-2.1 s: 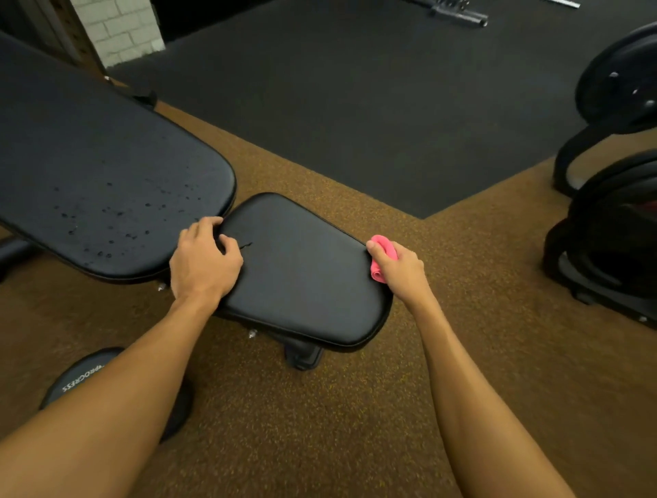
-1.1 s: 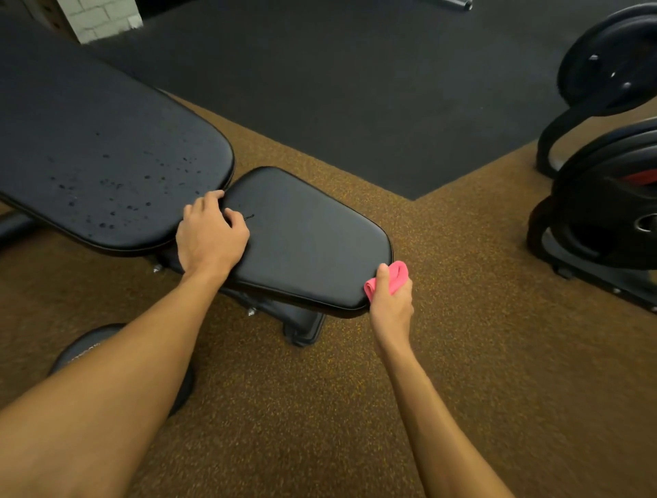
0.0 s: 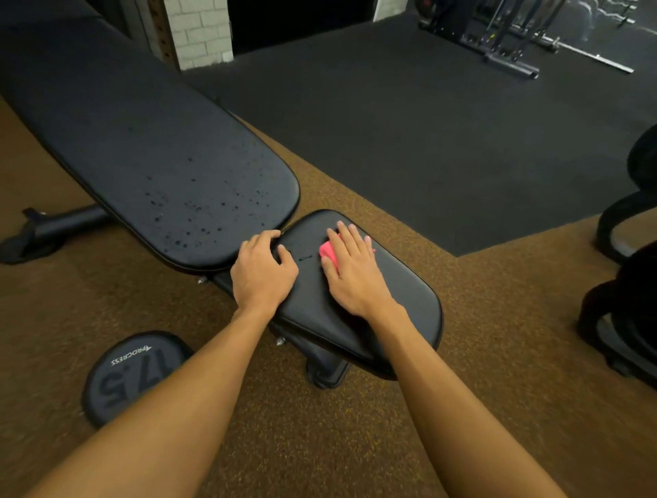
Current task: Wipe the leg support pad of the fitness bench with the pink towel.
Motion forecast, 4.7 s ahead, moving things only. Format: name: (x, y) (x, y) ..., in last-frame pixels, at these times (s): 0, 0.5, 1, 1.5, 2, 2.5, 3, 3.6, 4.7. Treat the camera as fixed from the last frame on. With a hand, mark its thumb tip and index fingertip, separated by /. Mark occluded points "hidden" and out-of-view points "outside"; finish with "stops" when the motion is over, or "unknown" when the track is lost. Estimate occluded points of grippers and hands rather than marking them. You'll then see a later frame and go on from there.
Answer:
pink towel: (331, 254) (302, 237) (291, 244) (300, 252) (299, 226) (291, 235) (303, 262) (332, 308) (370, 355)
left hand: (281, 247)/(277, 233) (275, 249)/(275, 234) (270, 253)/(274, 235) (269, 253)/(272, 238) (266, 251)/(269, 239) (267, 251)/(269, 240) (266, 253)/(271, 241) (269, 260)/(265, 244) (381, 366)/(368, 325)
right hand: (327, 253)/(335, 228) (300, 241)/(301, 220) (291, 247)/(289, 224) (298, 255)/(292, 231) (295, 223)/(292, 223) (288, 234)/(284, 229) (303, 268)/(297, 243) (331, 321)/(320, 289) (423, 336)/(422, 314)

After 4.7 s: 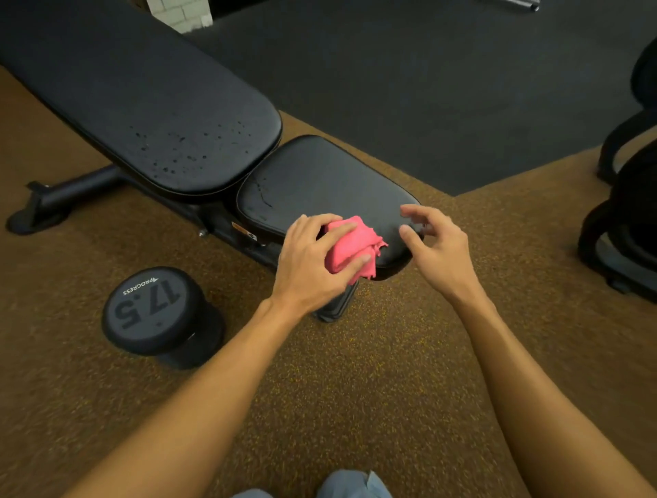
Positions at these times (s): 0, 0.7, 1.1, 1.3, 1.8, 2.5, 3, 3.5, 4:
pink towel: (354, 247) (353, 252) (315, 240) (312, 239) (285, 226) (236, 208) (244, 198) (291, 180) (278, 171)
left hand: (364, 254)/(351, 222) (356, 261)/(341, 225) (319, 246)/(305, 216) (316, 245)/(304, 214) (289, 228)/(270, 205) (232, 201)/(230, 206) (243, 189)/(234, 184) (293, 189)/(288, 168) (279, 176)/(272, 157)
right hand: (404, 228)/(403, 209) (367, 183)/(367, 178) (361, 179)/(367, 178) (361, 179)/(367, 178) (343, 174)/(352, 167) (340, 170)/(349, 164) stops

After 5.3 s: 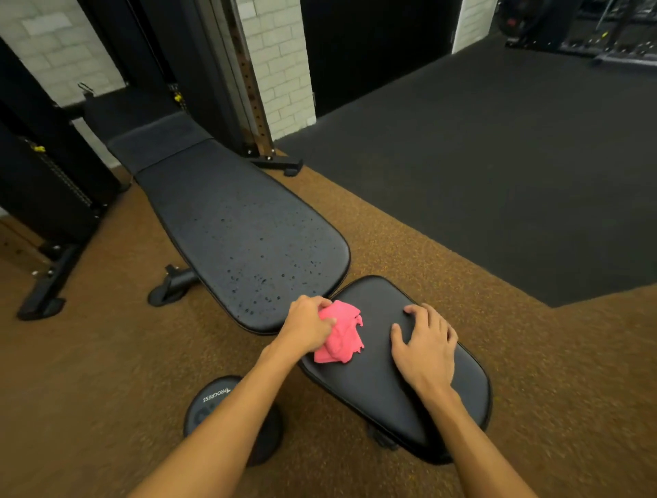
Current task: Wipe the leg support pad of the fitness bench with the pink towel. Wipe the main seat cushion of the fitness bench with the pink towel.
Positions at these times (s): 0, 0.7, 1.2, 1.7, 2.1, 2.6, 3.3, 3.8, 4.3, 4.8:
pink towel: (340, 332) (322, 297) (308, 278) (319, 267) (317, 268) (319, 260) (296, 262) (309, 258) (321, 253) (327, 238)
left hand: (332, 319)/(327, 304) (316, 290)/(321, 271) (264, 241)/(270, 235) (266, 240)/(259, 223) stops
right hand: (396, 325)/(404, 311) (328, 282)/(336, 289) (310, 271)/(323, 256) (319, 276)/(321, 262) (317, 275)/(319, 263) (318, 266)/(324, 249) (296, 269)/(297, 248) (305, 262)/(311, 243) (318, 257)/(328, 239) (324, 239)/(334, 225)

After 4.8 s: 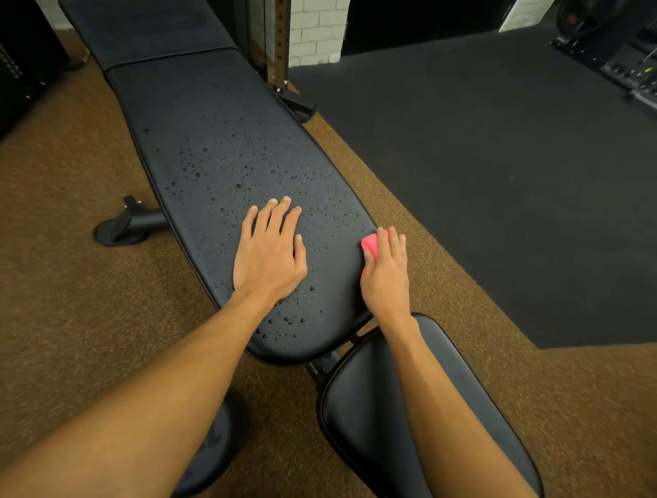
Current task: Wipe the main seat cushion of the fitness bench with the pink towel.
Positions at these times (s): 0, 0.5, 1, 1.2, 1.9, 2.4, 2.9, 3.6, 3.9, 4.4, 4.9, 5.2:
pink towel: (372, 246) (360, 237) (340, 241) (344, 255) (328, 240) (385, 251) (386, 247) (369, 219) (379, 227) (375, 228) (345, 234) (343, 206)
left hand: (297, 234)/(290, 205) (296, 235)/(290, 205) (293, 234)/(289, 206) (292, 233)/(288, 207) (291, 234)/(288, 207) (293, 234)/(289, 207) (294, 233)/(289, 205) (294, 233)/(289, 207) (295, 233)/(290, 207) (295, 233)/(291, 207) (288, 233)/(285, 208) (246, 213)/(237, 185)
right hand: (370, 249)/(383, 231) (356, 241)/(370, 221) (333, 244)/(345, 221) (341, 260)/(349, 232) (324, 245)/(331, 220) (380, 243)/(379, 241) (383, 226)/(379, 237) (363, 193)/(358, 200) (369, 201)/(372, 232) (370, 212)/(365, 209) (340, 239)/(346, 213) (336, 207)/(349, 189)

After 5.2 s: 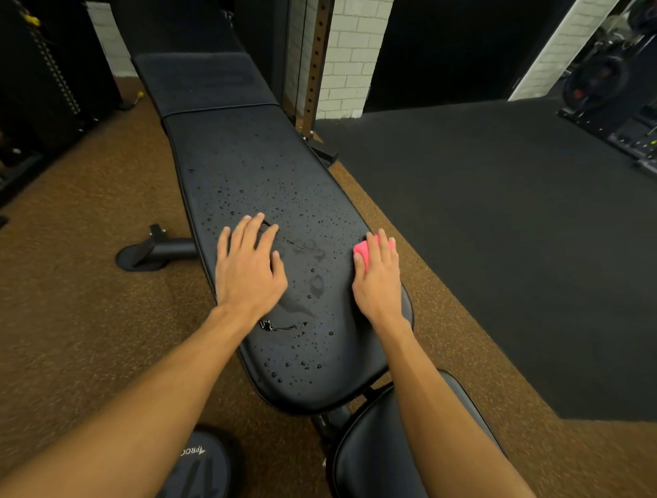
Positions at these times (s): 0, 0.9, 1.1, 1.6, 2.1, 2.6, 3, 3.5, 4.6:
pink towel: (365, 252) (356, 245) (351, 266) (349, 263) (358, 254) (353, 244) (343, 250) (336, 244) (337, 283)
right hand: (360, 252)/(372, 235) (351, 245)/(362, 228) (347, 271)/(353, 246) (346, 269)/(353, 244) (353, 255)/(366, 237) (349, 244)/(362, 227) (339, 251)/(350, 232) (329, 247)/(342, 229) (332, 291)/(337, 262)

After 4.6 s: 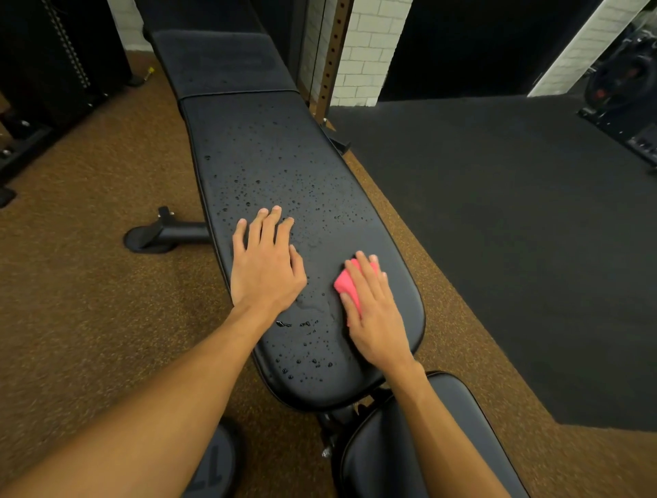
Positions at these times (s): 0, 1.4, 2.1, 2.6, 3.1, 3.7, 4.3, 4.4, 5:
pink towel: (351, 281) (359, 310) (326, 328) (332, 342) (335, 312) (320, 267) (299, 269) (312, 278) (327, 272)
left hand: (290, 245)/(283, 216) (289, 248)/(282, 220) (287, 249)/(282, 224) (287, 249)/(283, 226) (265, 239)/(260, 213) (261, 238)/(260, 213) (256, 240)/(261, 216) stops
right hand: (346, 290)/(352, 260) (354, 316)/(366, 289) (322, 341)/(331, 304) (325, 358)/(337, 316) (330, 324)/(333, 301) (315, 271)/(321, 255) (292, 272)/(298, 258) (305, 282)/(312, 266) (323, 272)/(331, 267)

